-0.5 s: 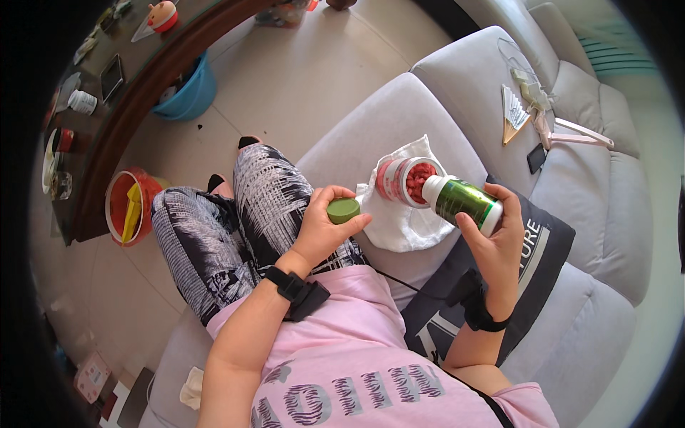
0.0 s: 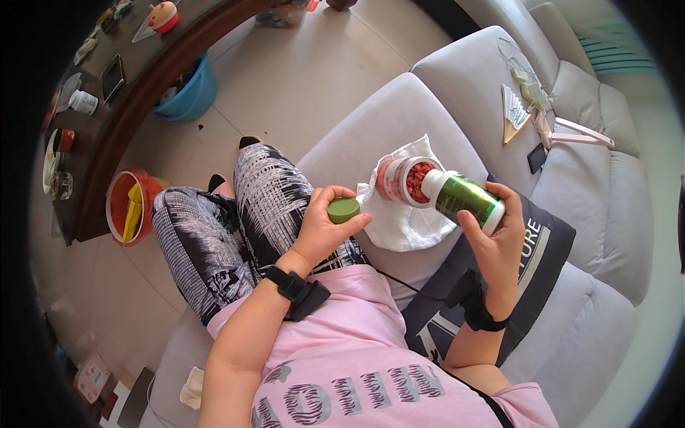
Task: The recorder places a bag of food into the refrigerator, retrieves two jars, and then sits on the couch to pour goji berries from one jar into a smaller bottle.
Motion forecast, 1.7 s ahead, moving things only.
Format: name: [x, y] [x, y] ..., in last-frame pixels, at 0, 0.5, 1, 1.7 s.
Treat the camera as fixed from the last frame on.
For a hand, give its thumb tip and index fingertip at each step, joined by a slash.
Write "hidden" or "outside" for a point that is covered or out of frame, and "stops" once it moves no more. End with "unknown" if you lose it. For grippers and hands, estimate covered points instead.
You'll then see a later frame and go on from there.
green and white bottle: [463, 200] [468, 205] [469, 208] [483, 210]
right hand: [466, 215]/[489, 192] [467, 217]/[492, 193] [471, 221]/[496, 198] [501, 218]/[504, 194]

